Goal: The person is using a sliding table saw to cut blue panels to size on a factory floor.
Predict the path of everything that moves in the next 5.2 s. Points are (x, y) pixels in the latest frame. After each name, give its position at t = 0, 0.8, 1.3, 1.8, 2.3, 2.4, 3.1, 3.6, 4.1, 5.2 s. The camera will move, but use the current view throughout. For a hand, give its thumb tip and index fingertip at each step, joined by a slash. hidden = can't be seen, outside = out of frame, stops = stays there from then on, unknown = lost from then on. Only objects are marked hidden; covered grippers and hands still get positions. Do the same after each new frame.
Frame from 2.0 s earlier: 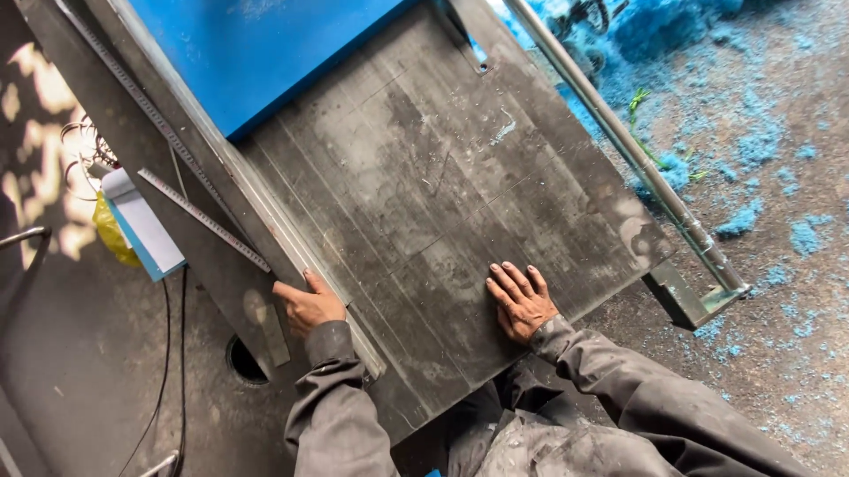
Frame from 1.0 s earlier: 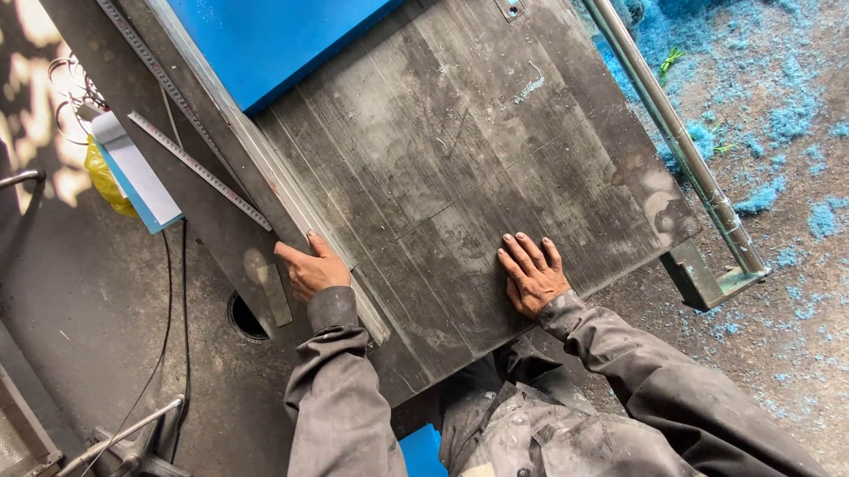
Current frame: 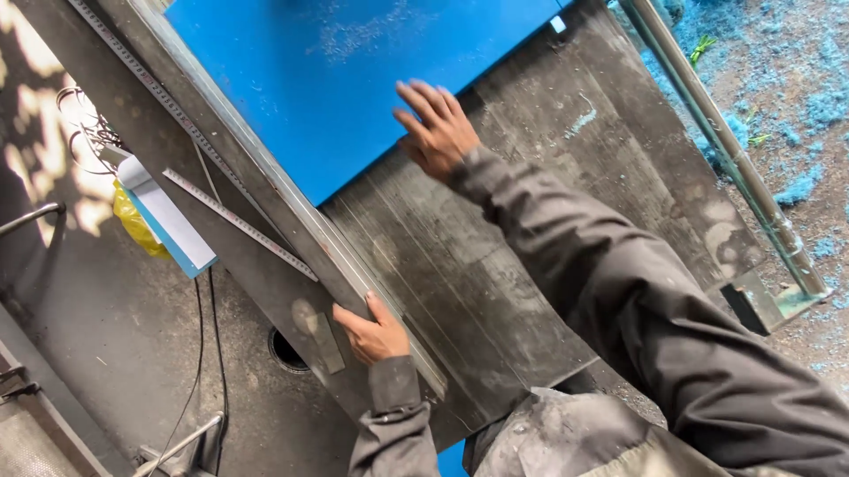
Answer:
blue plastic panel: (348, 73) (391, 15) (412, 26) (439, 55) (444, 89) (463, 91) (517, 207) (577, 225) (633, 208) outside
left hand: (369, 293)/(334, 301) (368, 283)/(329, 286) (361, 275)/(321, 278) (349, 263)/(306, 266) (328, 246)/(278, 248) (330, 225)/(278, 219) (371, 165)/(340, 162) (442, 266)/(416, 270) (459, 239)/(459, 249) outside/(639, 1)
right hand: (402, 143)/(399, 108) (398, 87)/(397, 38) (408, 108)/(408, 59) (423, 137)/(426, 91) (431, 169)/(432, 124) (442, 181)/(445, 136) (547, 302)/(579, 276) (640, 296)/(620, 300) (715, 285)/(701, 283) outside

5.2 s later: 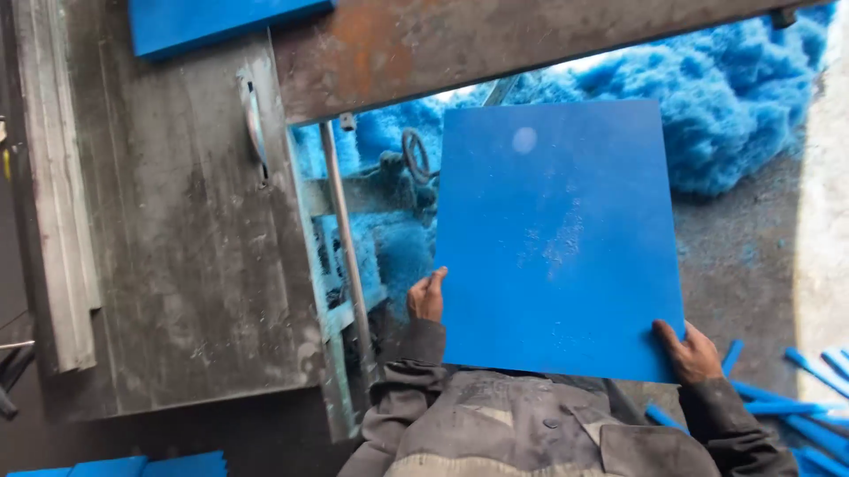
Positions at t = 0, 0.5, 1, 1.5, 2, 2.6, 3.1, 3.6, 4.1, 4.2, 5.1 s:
blue plastic panel: (557, 238) (563, 75) outside outside outside hidden hidden hidden hidden hidden hidden
left hand: (439, 278)/(428, 303) (463, 119)/(462, 133) (441, 46)/(442, 51) (452, 293)/(455, 295) (482, 369)/(481, 367) outside outside (245, 469)/(252, 467) (150, 357)/(150, 353) (142, 337)/(138, 331) (149, 278)/(128, 277)
right hand: (659, 334)/(660, 332) (648, 135)/(654, 147) (635, 48)/(645, 51) (617, 179)/(623, 182) (520, 195)/(520, 188) (413, 310)/(412, 301) (303, 391)/(310, 386) (273, 353)/(273, 343) (294, 340)/(288, 313) (297, 342)/(291, 315) (277, 363)/(278, 332)

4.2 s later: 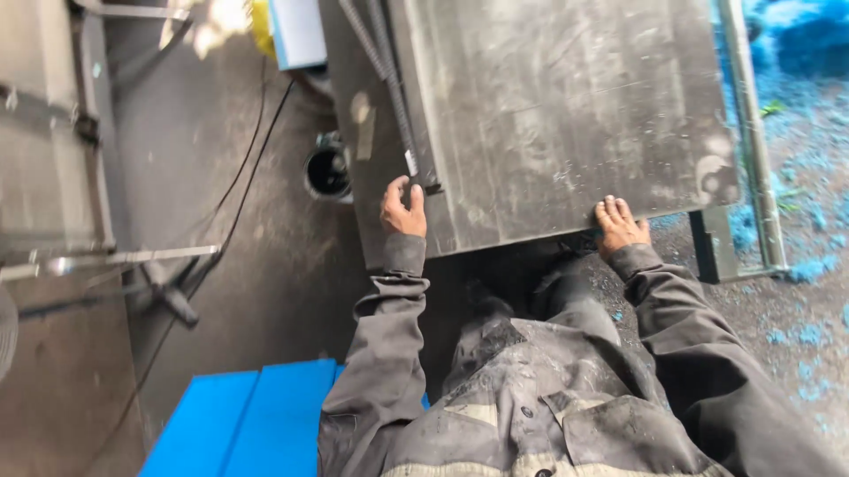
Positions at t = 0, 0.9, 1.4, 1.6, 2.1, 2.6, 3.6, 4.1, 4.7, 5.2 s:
left hand: (418, 187)/(407, 179) (420, 106)/(385, 98) stops
right hand: (598, 240)/(600, 201) (586, 261)/(584, 221) (574, 256)/(584, 222) (577, 251)/(584, 224) (578, 252)/(584, 225) (582, 255)/(584, 229) (576, 255)/(580, 234) (573, 258)/(578, 236) (575, 258)/(580, 239) (575, 261)/(580, 243)

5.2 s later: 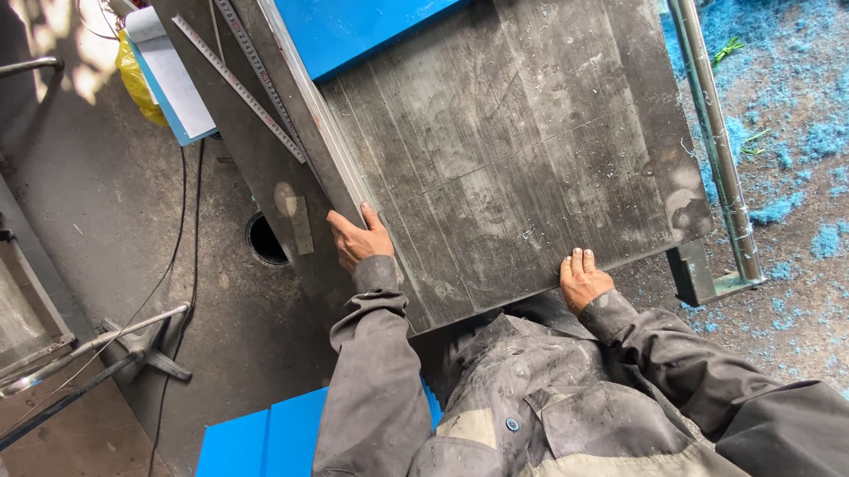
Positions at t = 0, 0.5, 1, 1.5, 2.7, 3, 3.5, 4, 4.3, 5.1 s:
blue plastic panel: (352, 27) (352, 27) outside outside outside (493, 56) (526, 109) (509, 144) (509, 144) (538, 132)
narrow blue offcut strip: hidden hidden hidden (640, 12) (640, 12) (640, 12) (640, 12) (655, 22) outside hidden
left hand: (363, 204)/(330, 212) (371, 199)/(337, 206) (378, 198)/(347, 205) (372, 190)/(337, 193) (365, 172)/(329, 172) (358, 171)/(320, 169) (362, 170)/(321, 169) (348, 206)/(307, 214) (355, 209)/(315, 214) (466, 243)/(445, 264)
right hand: (571, 278)/(570, 257) (577, 279)/(577, 259) (440, 65)/(438, 20) (417, 24)/outside (439, 98)/(445, 55) (451, 147)/(456, 107) (494, 191)/(498, 158) (666, 47)/(679, 32) (810, 121)/(789, 122) (697, 112)/(732, 74)

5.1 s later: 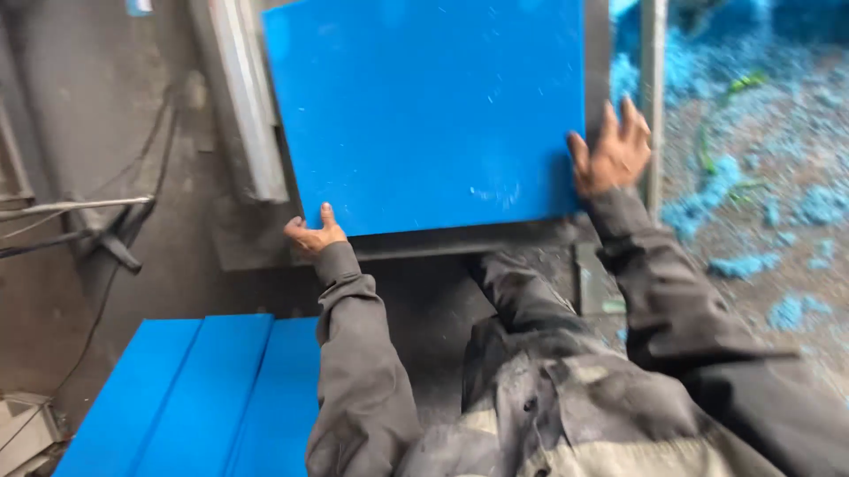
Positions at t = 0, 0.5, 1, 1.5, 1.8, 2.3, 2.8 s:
blue plastic panel: (431, 109) (466, 134) (620, 210) outside outside hidden hidden
left hand: (332, 203)/(306, 217) (370, 265)/(366, 270) (488, 339)/(494, 317) (709, 104)/(683, 82) outside/(787, 15) (666, 66)/(638, 52) (655, 395)/(650, 390)
right hand: (575, 129)/(613, 94) (611, 150)/(623, 140) (808, 235)/(820, 199) outside outside (841, 58)/(827, 40) (639, 137)/(622, 145)

